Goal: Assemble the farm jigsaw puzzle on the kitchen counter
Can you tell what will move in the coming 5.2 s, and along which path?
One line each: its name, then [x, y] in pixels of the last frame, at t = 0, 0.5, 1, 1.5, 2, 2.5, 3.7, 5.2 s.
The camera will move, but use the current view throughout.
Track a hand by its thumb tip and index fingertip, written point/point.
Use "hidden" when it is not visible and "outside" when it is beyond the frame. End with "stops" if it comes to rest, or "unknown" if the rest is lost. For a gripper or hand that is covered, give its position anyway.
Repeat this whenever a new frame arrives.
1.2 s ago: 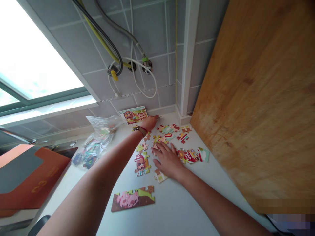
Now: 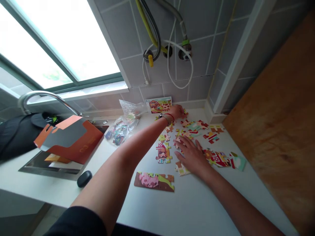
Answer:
teal skirt puzzle piece: [175, 134] [164, 162] [160, 162] stops
right hand: [177, 151]/[173, 142] [173, 151]/[168, 144] [169, 161]/[162, 158] [168, 171]/[162, 161] [169, 171]/[163, 162] [168, 173]/[162, 163] [168, 171]/[160, 158] [179, 150]/[180, 141]

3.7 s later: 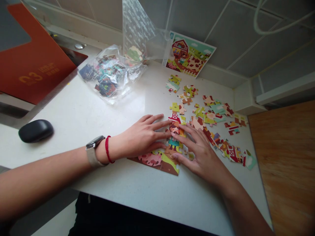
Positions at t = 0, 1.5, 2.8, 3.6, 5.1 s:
peach and brown puzzle piece: [196, 123] [197, 124] [195, 124] [205, 119] [203, 122]
left hand: [165, 146]/[174, 136] [160, 119]/[165, 118] [160, 127]/[166, 121] [160, 127]/[165, 122] [161, 132]/[167, 126]
right hand: [176, 152]/[171, 134] [197, 131]/[198, 121] [199, 130]/[199, 121] [207, 127]/[209, 119] [203, 128]/[209, 117]

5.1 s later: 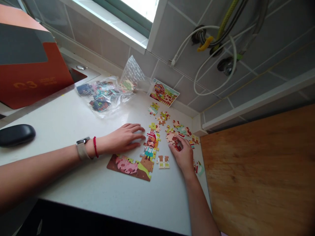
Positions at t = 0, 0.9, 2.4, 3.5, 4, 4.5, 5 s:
peach and brown puzzle piece: [171, 138] [160, 140] stops
brown and lime puzzle piece: hidden hidden [147, 151] [135, 155] [136, 154] [137, 153] [134, 156]
left hand: [140, 144]/[146, 140] [141, 144]/[147, 140] [146, 145]/[144, 150] [136, 149]/[139, 146] [134, 155]/[138, 147] [132, 155]/[137, 148] [140, 148]/[138, 151]
right hand: [171, 143]/[175, 135] [170, 145]/[170, 138] [148, 157]/[152, 142] [141, 170]/[137, 159] [142, 168]/[138, 158] [142, 168]/[137, 161] [142, 165]/[138, 158]

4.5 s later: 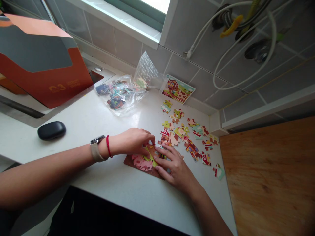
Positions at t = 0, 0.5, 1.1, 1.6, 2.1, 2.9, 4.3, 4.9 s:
puzzle section with pink pig: [145, 164] [145, 164] [145, 164] [153, 172] [157, 174] stops
puzzle section with girl's face: [165, 136] [165, 136] [165, 136] [172, 144] [176, 146] stops
teal skirt puzzle piece: [162, 154] [162, 154] [162, 154] [169, 158] [174, 161] stops
brown and lime puzzle piece: [151, 151] [149, 154] [154, 160] [157, 160] [160, 162] [161, 160] stops
yellow-green puzzle piece: [166, 125] [166, 125] [166, 125] [166, 125] [166, 125] hidden [168, 125] [166, 131]
left hand: [147, 153]/[151, 146] [154, 146]/[152, 149] [155, 155]/[159, 152] [158, 155]/[161, 153] [166, 154]/[166, 154] [179, 120]/[185, 112] [166, 134]/[170, 131] [166, 133]/[169, 133]
right hand: [157, 167]/[152, 159] [157, 164]/[153, 156] [171, 151]/[167, 147] [186, 144]/[182, 138] [185, 143]/[182, 135] [182, 144]/[179, 139] [202, 139]/[197, 135] [190, 141]/[186, 137]

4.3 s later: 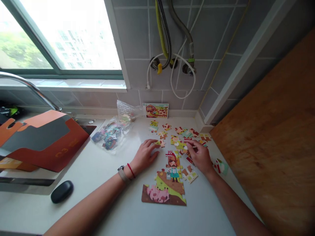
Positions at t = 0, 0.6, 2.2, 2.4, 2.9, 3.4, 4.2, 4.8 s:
puzzle section with pink pig: [163, 195] [163, 195] [163, 195] [163, 195] [163, 195] [160, 197] [146, 197] [141, 202]
puzzle section with girl's face: [172, 159] [172, 159] [172, 159] [172, 159] [172, 159] [170, 161] [158, 161] [155, 163]
teal skirt puzzle piece: [174, 175] [174, 175] [174, 175] [174, 175] [174, 175] [171, 176] [159, 175] [154, 179]
brown and lime puzzle piece: [162, 179] [162, 179] [162, 179] [162, 179] [162, 179] [160, 181] [148, 182] [142, 183]
yellow-green puzzle piece: [157, 143] [158, 149] [163, 164] [163, 164] hidden hidden hidden hidden
left hand: [158, 151]/[161, 147] [158, 151]/[160, 150] [165, 162]/[167, 164] [164, 161]/[166, 162] [155, 146]/[154, 135] [153, 139]/[155, 138] [151, 137]/[151, 133] [148, 135]/[148, 135]
right hand: [187, 143]/[183, 142] [179, 149]/[175, 146] [187, 145]/[183, 144] [180, 150]/[178, 151] [177, 155]/[174, 155] [180, 195]/[173, 181] [164, 186]/[159, 174] [164, 173]/[161, 171]

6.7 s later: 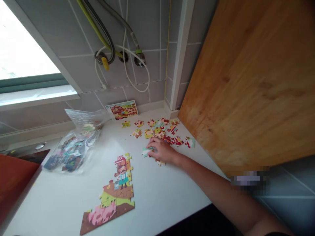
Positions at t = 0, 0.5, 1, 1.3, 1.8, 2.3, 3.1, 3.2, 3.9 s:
right hand: [148, 153]/[145, 149] [147, 154]/[145, 150] [148, 151]/[144, 146] [150, 144]/[147, 143] stops

